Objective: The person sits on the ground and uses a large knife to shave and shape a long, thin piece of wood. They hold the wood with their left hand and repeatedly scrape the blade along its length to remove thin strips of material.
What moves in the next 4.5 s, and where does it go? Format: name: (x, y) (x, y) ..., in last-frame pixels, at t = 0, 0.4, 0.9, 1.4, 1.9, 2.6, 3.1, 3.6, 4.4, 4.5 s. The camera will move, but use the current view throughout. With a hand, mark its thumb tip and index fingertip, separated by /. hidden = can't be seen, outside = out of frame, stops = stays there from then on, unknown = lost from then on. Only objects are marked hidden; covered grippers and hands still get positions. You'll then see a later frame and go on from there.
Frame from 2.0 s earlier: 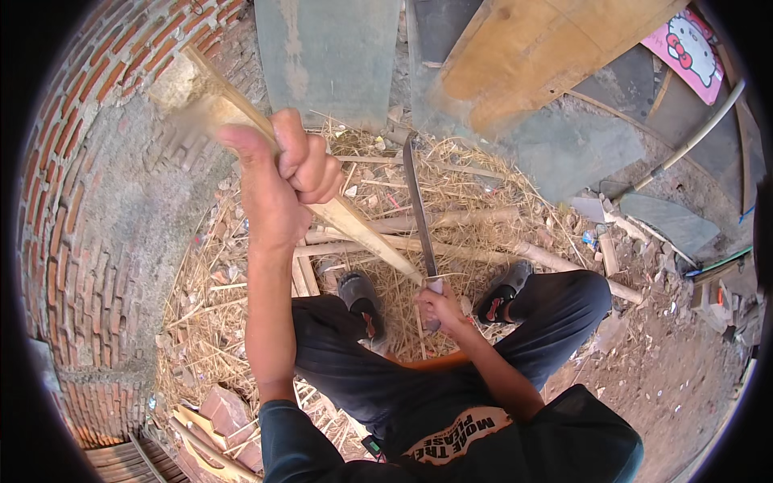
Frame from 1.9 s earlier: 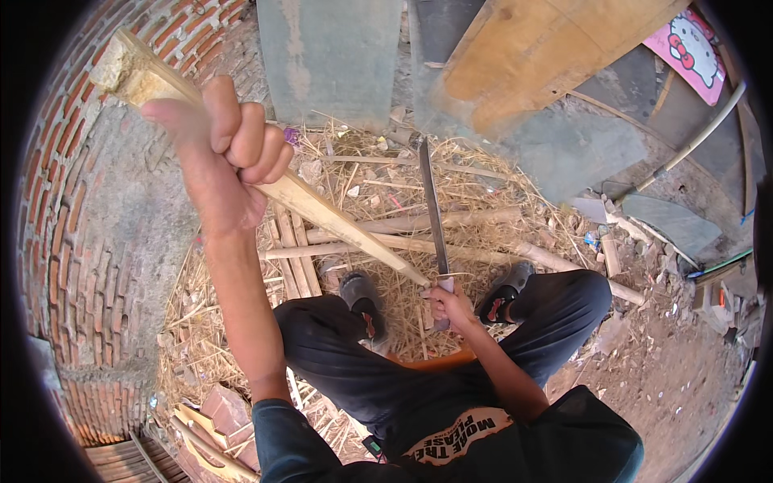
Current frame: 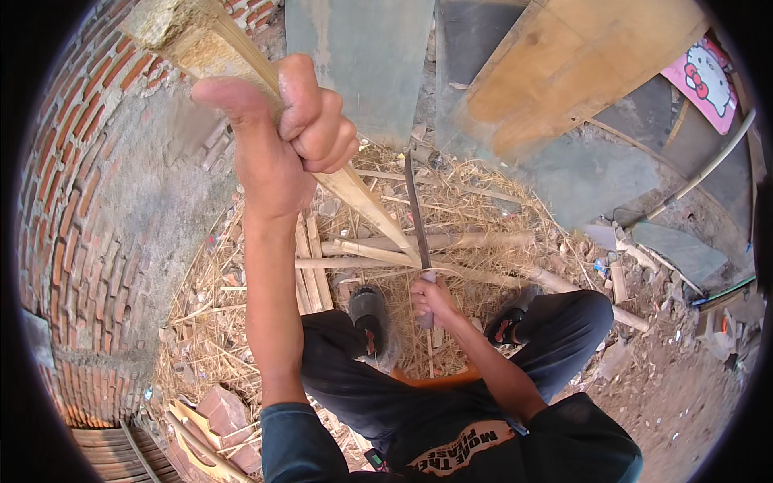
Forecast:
long bamboo strip: (354, 191) (354, 193) (352, 193) (379, 170) (370, 163) (339, 163) (341, 158) (338, 156) (331, 162) (330, 162)
machete: (419, 232) (420, 221) (436, 250) (426, 221) (434, 211) (419, 215) (417, 209) (414, 214) (410, 199) (402, 211)
left hand: (185, 101)/(292, 127) (185, 96)/(290, 124) (204, 67)/(281, 111) (264, 18)/(330, 80) (253, 21)/(322, 80) (213, 50)/(279, 90) (214, 49)/(275, 87) (216, 49)/(280, 84) (206, 63)/(275, 96) (201, 64)/(270, 97)
right hand: (412, 283)/(419, 285) (413, 281)/(421, 281) (424, 306)/(431, 307) (412, 287)/(420, 289) (413, 277)/(419, 279) (411, 273)/(418, 271) (411, 269)/(415, 265) (409, 271)/(413, 270) (401, 271)/(407, 265) (401, 276)/(405, 273)

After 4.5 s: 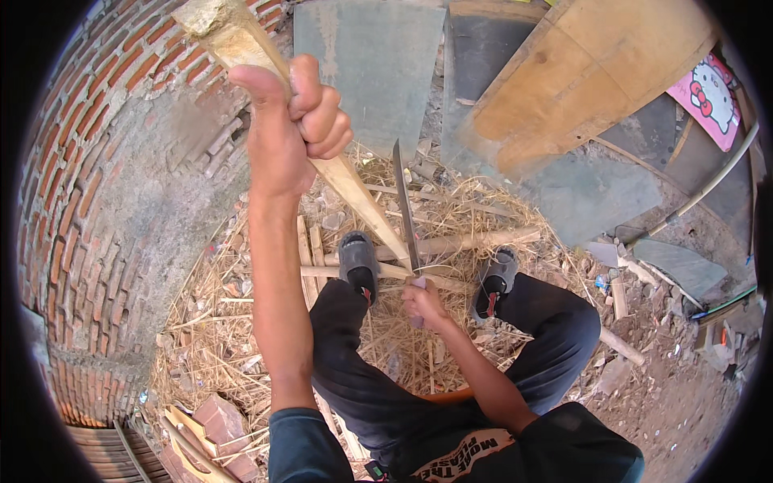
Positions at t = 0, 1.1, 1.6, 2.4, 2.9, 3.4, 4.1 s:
long bamboo strip: (348, 187) (344, 187) (343, 185) (329, 196) (325, 198) (324, 200) (338, 200)
machete: (408, 229) (444, 224) (438, 224) (447, 220) (443, 218) (433, 219) (436, 202)
left hand: (214, 76)/(286, 115) (212, 72)/(285, 113) (212, 74)/(279, 112) (189, 98)/(259, 125) (185, 106)/(249, 132) (183, 111)/(251, 135) (203, 102)/(274, 129)
right hand: (406, 294)/(410, 291) (417, 286)/(424, 287) (418, 288)/(425, 287) (432, 267)/(440, 269) (426, 278)/(435, 278) (417, 285)/(426, 281) (410, 285)/(415, 286)

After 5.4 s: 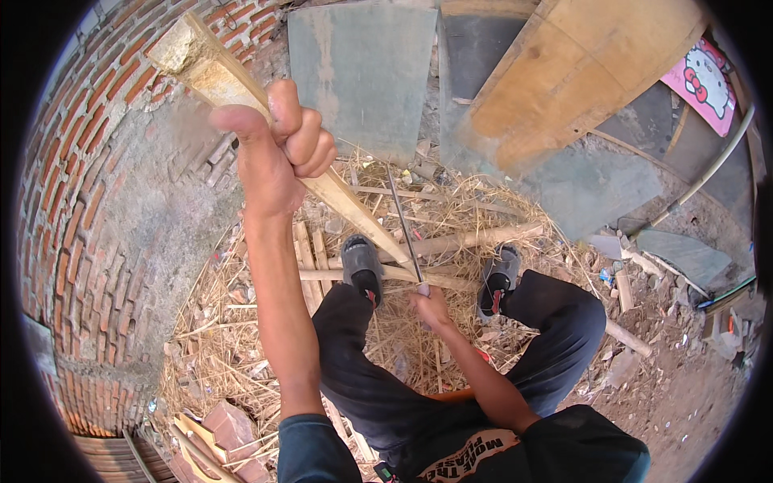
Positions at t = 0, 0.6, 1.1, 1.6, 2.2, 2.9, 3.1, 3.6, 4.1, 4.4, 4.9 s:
long bamboo strip: (341, 199) (338, 201) (344, 198) (351, 196) (344, 188) (275, 187) (277, 197) (252, 200) (324, 204) (381, 200) (394, 214)
machete: (408, 242) (406, 243) (412, 250) (402, 233) (424, 300) (428, 289) (399, 272) (442, 279) (454, 234) (451, 216) (499, 174)
left hand: (203, 117)/(274, 136) (196, 130)/(268, 142) (197, 135)/(277, 143) (195, 131)/(274, 141) (196, 96)/(263, 121) unknown
right hand: (411, 297)/(415, 300) (410, 297)/(414, 301) (412, 299)/(413, 301) (406, 294)/(407, 298) (422, 325)/(425, 335) (440, 316)/(438, 337) (421, 308)/(426, 330) (449, 306)/(442, 326) (443, 281)/(440, 296) (441, 281)/(430, 294) (509, 260)/(484, 276)

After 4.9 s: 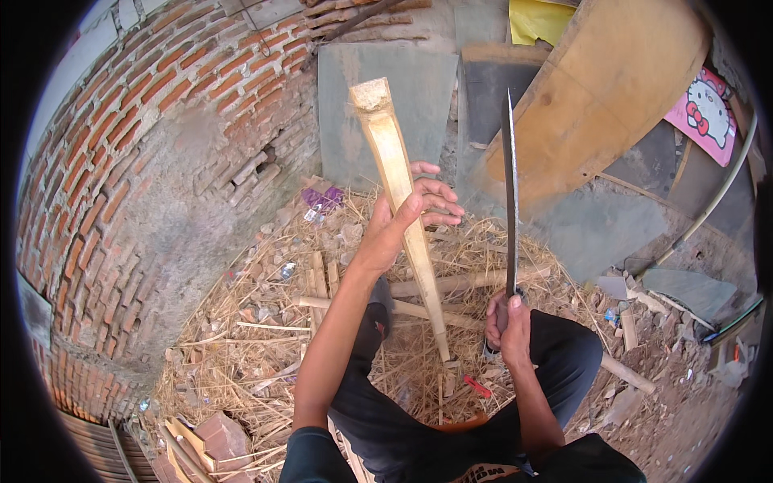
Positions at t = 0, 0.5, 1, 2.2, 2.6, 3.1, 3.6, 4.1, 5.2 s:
long bamboo strip: (417, 248) (441, 248) (444, 247) (487, 175) (462, 235) (466, 317) (384, 312) (272, 315) (301, 291)
machete: (511, 217) (407, 183) (405, 165) (700, 86) (671, 115) (637, 169) (575, 200) (554, 220) (446, 326)
left hand: (397, 189)/(441, 167) (399, 220)/(454, 236) (419, 212)/(452, 235) (586, 65)/(565, 143) (549, 164)/(510, 170) (411, 464)/(417, 430) (203, 385)/(228, 384) (187, 297)/(215, 296) (313, 276)/(339, 286)
right hand: (515, 296)/(492, 311) (498, 222)/(534, 198) (499, 185)/(535, 156) (659, 69)/(606, 54) (629, 111)/(589, 106) (614, 160)/(600, 161) (558, 187)/(557, 202) (555, 249)/(553, 265) (449, 353)/(444, 368)

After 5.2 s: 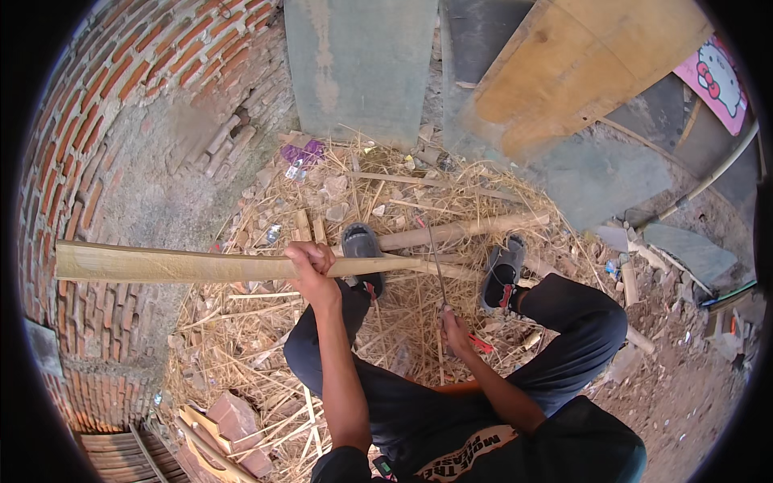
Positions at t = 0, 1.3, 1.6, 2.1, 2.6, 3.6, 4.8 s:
long bamboo strip: (272, 268) (279, 329) (276, 325) (271, 327) stops
machete: (440, 280) (437, 302) (432, 296) (435, 300) (435, 278) (433, 270) (435, 298)
left hand: (283, 250)/(314, 256) (276, 306)/(299, 318) (269, 307)/(295, 318) (265, 308)/(293, 318) (263, 308)/(293, 317) (249, 308)/(284, 317) (259, 308)/(288, 317)

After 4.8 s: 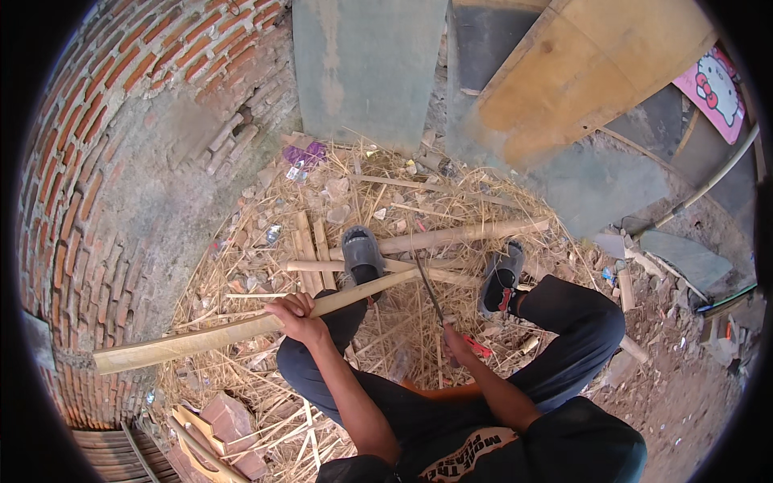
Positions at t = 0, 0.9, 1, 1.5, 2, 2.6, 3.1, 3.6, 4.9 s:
machete: (435, 302) (433, 293) (430, 275) (433, 309) (427, 265) (438, 307) (441, 271) (435, 322) (437, 288)
right hand: (446, 323)/(447, 343) (441, 312)/(442, 333) (439, 302)/(439, 320) (441, 324)/(446, 344) (435, 299)/(431, 313) (447, 324)/(450, 346) (427, 309)/(431, 317) (438, 352)/(443, 354) (441, 332)/(448, 339)

